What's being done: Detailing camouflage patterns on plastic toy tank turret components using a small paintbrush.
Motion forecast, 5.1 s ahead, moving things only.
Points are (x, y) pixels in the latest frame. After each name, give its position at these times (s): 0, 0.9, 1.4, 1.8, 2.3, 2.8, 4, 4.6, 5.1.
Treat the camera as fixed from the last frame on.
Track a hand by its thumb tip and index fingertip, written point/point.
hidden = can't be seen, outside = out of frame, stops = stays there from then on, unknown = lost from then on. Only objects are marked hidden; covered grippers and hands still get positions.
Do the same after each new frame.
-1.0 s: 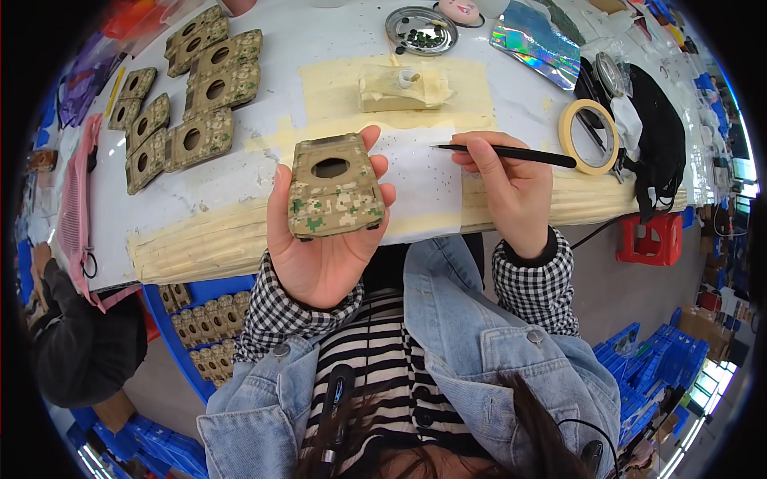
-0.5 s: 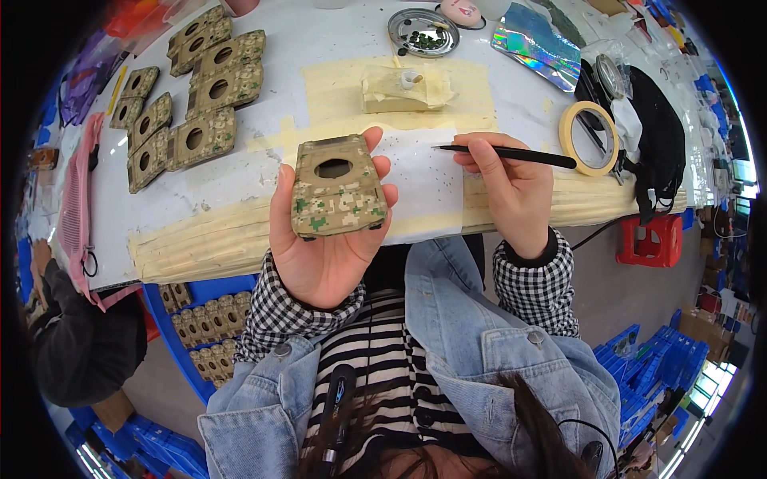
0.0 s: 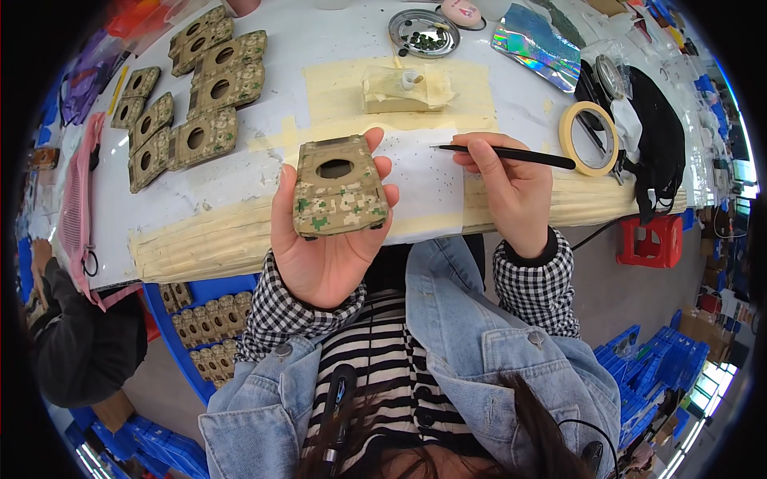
camouflage toy tank shell: hidden (360, 192) (371, 219) (370, 223) (364, 222) (360, 231) (356, 230) (352, 190) (355, 188)
black tweezers: (506, 153) (526, 142) (514, 113) (510, 110) (517, 116) (516, 125) (508, 125) (527, 160) (509, 161)
right hand: (477, 144)/(461, 140) (490, 135)/(471, 131) (490, 112)/(460, 125) (485, 110)/(455, 120) (510, 103)/(467, 111) (513, 110)/(462, 117) (503, 110)/(452, 117) (528, 160)/(458, 153) (464, 180)/(416, 185)

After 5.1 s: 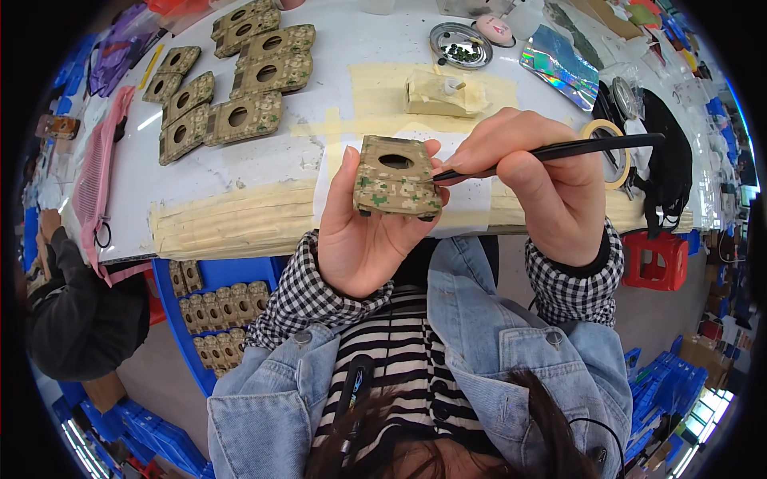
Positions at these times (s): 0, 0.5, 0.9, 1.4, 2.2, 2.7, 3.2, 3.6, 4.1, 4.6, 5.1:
camouflage toy tank shell: (397, 177) (395, 177) (395, 177) (396, 175) (396, 173) (394, 173) (393, 173) (393, 173) (393, 172) (395, 173) (272, 194)
black tweezers: (546, 153) (542, 160) (544, 173) (543, 174) (526, 246) (518, 250) (517, 250) (517, 250) (515, 254) (528, 239) (581, 145)
right hand: (513, 164)/(467, 169) (493, 177)/(461, 168) (471, 190)/(463, 171) (470, 193)/(462, 169) (455, 253)/(445, 203) (460, 271)/(444, 201) (446, 256)/(440, 205) (459, 273)/(444, 203) (445, 259)/(441, 207) (485, 271)/(466, 188) (584, 154)/(582, 137)

